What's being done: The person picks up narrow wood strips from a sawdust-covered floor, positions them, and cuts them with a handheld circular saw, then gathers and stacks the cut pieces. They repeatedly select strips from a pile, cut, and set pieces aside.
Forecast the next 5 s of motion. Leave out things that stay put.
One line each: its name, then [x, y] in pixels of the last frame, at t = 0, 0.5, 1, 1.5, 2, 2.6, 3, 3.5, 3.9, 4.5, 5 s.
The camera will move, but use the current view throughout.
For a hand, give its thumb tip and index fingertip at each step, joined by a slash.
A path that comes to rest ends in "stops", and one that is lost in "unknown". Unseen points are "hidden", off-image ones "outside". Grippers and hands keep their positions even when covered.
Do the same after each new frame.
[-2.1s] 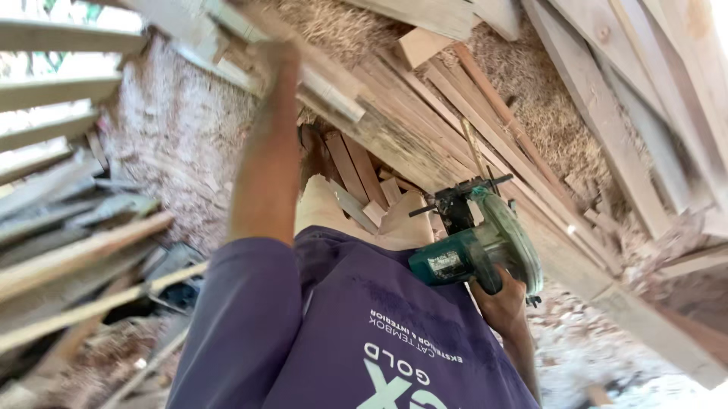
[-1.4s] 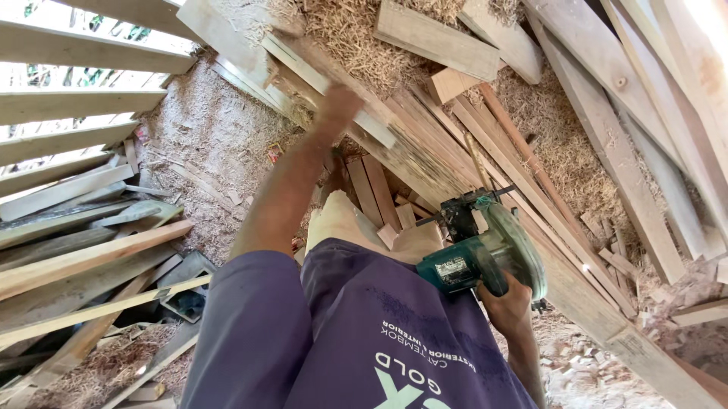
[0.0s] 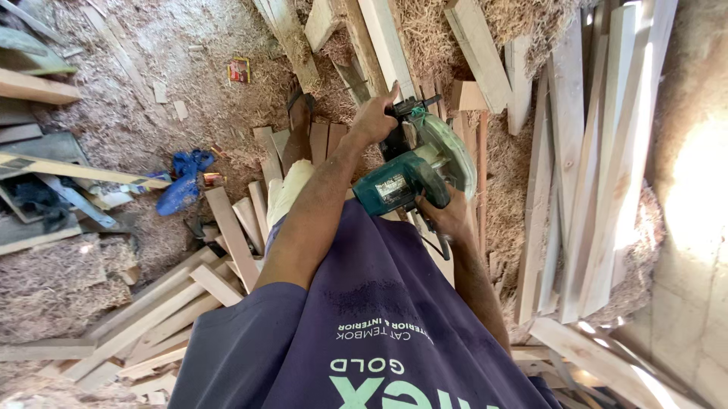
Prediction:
teal circular saw: [419, 168] [423, 147] [424, 139] [425, 136] [421, 133] [437, 223] [439, 225] [419, 225] [415, 225] [422, 207] [445, 194]
pale gray-green short board: [384, 43] [382, 32] [381, 26] [383, 23] [382, 21] [407, 72] [407, 72] [400, 68] [443, 87] hidden hidden
left hand: [393, 124]/[399, 79] [401, 97]/[408, 65] [397, 93]/[405, 62] [398, 88]/[405, 56] [395, 84]/[403, 52] [358, 153]/[351, 151] [315, 133]/[314, 131] [371, 53]/[336, 46] [414, 70]/[379, 55] [288, 238]/[284, 238] [338, 307]/[337, 306]
right hand: [417, 197]/[424, 199] [423, 180]/[427, 181] [424, 175]/[428, 178] [424, 170]/[427, 168] [420, 168]/[423, 164] [435, 256]/[440, 245] [429, 256]/[432, 251] [414, 254]/[415, 241] [409, 252]/[412, 240] [415, 228]/[430, 210] [448, 212]/[449, 209]

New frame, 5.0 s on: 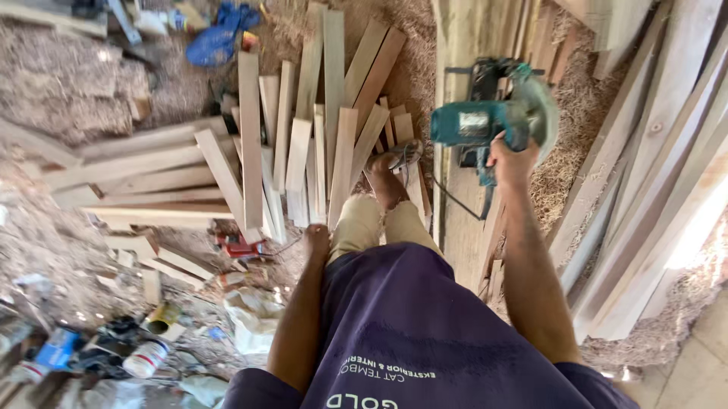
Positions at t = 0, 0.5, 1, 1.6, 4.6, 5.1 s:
teal circular saw: [500, 117] [496, 190] [493, 257] [517, 257] hidden hidden
yellowish tan short board: hidden hidden hidden hidden [399, 204] [434, 232]
left hand: [327, 221]/[326, 222] [309, 229]/[311, 227] [313, 317]/[312, 318] [315, 254]/[316, 254] [413, 214]/[391, 212] [439, 252]/[429, 239]
right hand: [495, 141]/[498, 137] [499, 214]/[503, 211] [502, 272]/[509, 268] [528, 283]/[534, 281] unknown

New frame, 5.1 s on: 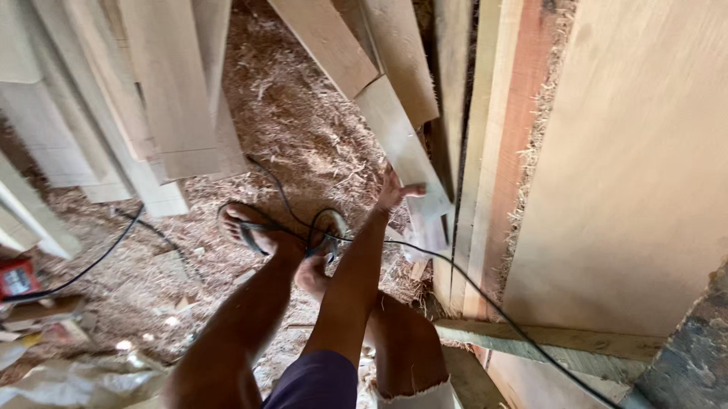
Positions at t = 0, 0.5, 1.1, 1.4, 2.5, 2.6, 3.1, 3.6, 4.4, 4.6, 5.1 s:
teal circular saw: hidden outside outside outside [632, 253] [653, 253] outside hidden hidden hidden hidden
yellowish tan short board: [403, 148] [390, 179] hidden hidden hidden hidden hidden hidden hidden hidden hidden
left hand: [429, 177]/[401, 161] [397, 211]/[415, 204] [139, 299]/outside unknown

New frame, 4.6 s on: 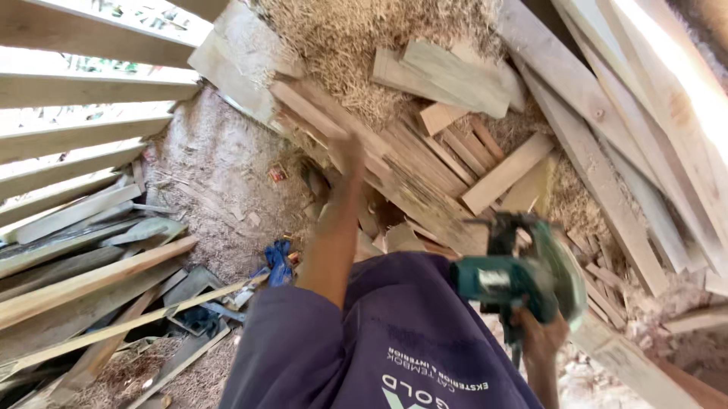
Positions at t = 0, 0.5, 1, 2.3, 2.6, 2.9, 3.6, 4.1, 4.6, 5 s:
teal circular saw: [518, 276] [432, 215] [420, 207] [409, 181] [406, 177] [402, 173] [396, 165] [392, 160] [390, 162] [401, 183]
reddish short board: [330, 131] [332, 121] [330, 113] [345, 108] [340, 104] [337, 100] [331, 94] [328, 91] [325, 90] [326, 96]
left hand: [354, 126]/[347, 133] [348, 121]/[321, 125] [386, 183]/[358, 142] [376, 155]/[374, 127] [371, 153]/[369, 122] [368, 150]/[368, 121] [363, 141]/[363, 113] [359, 138]/[360, 109] [358, 139]/[356, 111] [348, 110]/[317, 102]
right hand: [519, 309]/[523, 302] [436, 254]/[443, 238] [424, 241]/[431, 232] [412, 214]/[420, 213] [411, 211]/[417, 210] [408, 207]/[414, 205] [402, 199]/[408, 197] [399, 195]/[403, 190] [397, 195]/[401, 190] [415, 219]/[415, 201]

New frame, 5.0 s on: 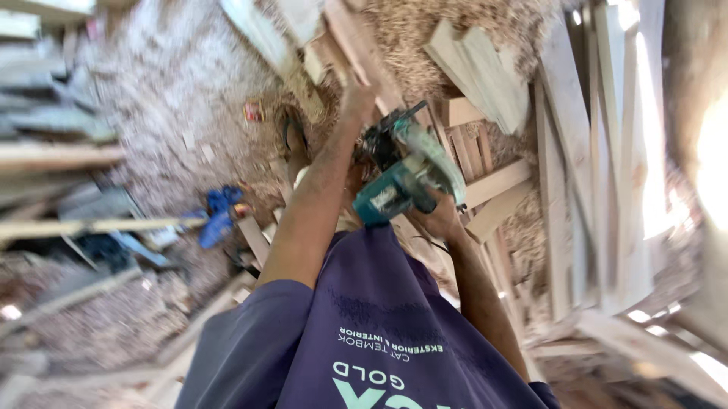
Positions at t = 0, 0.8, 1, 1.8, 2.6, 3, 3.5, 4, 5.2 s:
teal circular saw: [409, 170] [459, 268] [454, 258] [438, 219] [415, 198] [415, 195] [410, 179] [408, 168] [403, 149]
reddish short board: [362, 57] [367, 101] [357, 88] [359, 84] [360, 72] [365, 72] [370, 67] [376, 64] [375, 46]
left hand: [381, 80]/[348, 60] [381, 118]/[384, 118] [373, 113]/[380, 112] [361, 107]/[376, 105] [386, 164]/[377, 112] [389, 159]/[385, 108] [383, 144]/[387, 111] [383, 133]/[389, 106] [376, 111]/[384, 86]
right hand: [413, 209]/[416, 192] [453, 289]/[459, 282] [445, 283]/[449, 277] [428, 253]/[436, 242] [414, 232]/[419, 225] [416, 227]/[423, 226] [411, 211]/[419, 211] [411, 202]/[416, 202] [403, 183]/[408, 180]

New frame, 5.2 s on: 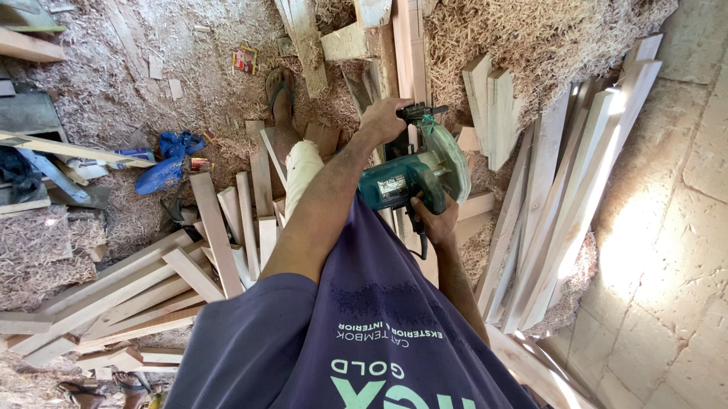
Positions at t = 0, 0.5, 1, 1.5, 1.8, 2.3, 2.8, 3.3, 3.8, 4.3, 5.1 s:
teal circular saw: [419, 168] [420, 168] [418, 167] [410, 204] [418, 250] [410, 250] [409, 254] [395, 260] [388, 269] [400, 254] [425, 248]
reddish short board: [411, 57] [410, 56] [410, 59] [401, 80] [385, 86] [403, 81] [418, 76] [491, 90] stops
light tan short board: [475, 206] [475, 206] [475, 206] [475, 206] [475, 206] [475, 206] [475, 206] [475, 206] [456, 220] [497, 184] [389, 74]
left hand: [401, 122]/[415, 102] [401, 122]/[415, 101] [401, 121]/[416, 100] [416, 87]/[394, 61] [402, 101]/[384, 84] [422, 64]/[411, 61] [447, 64]/[430, 58] [475, 175]/[467, 153] [432, 242]/[448, 210] [459, 211]/[456, 183] [401, 134]/[376, 101]
right hand: [414, 200]/[418, 199] [414, 198]/[418, 195] [414, 197]/[417, 194] [405, 239]/[410, 233] [410, 281]/[414, 268] [400, 269]/[403, 263] [394, 273]/[396, 266] [375, 280]/[379, 268] [367, 291]/[371, 272] [377, 276]/[381, 266] [410, 267]/[415, 264]

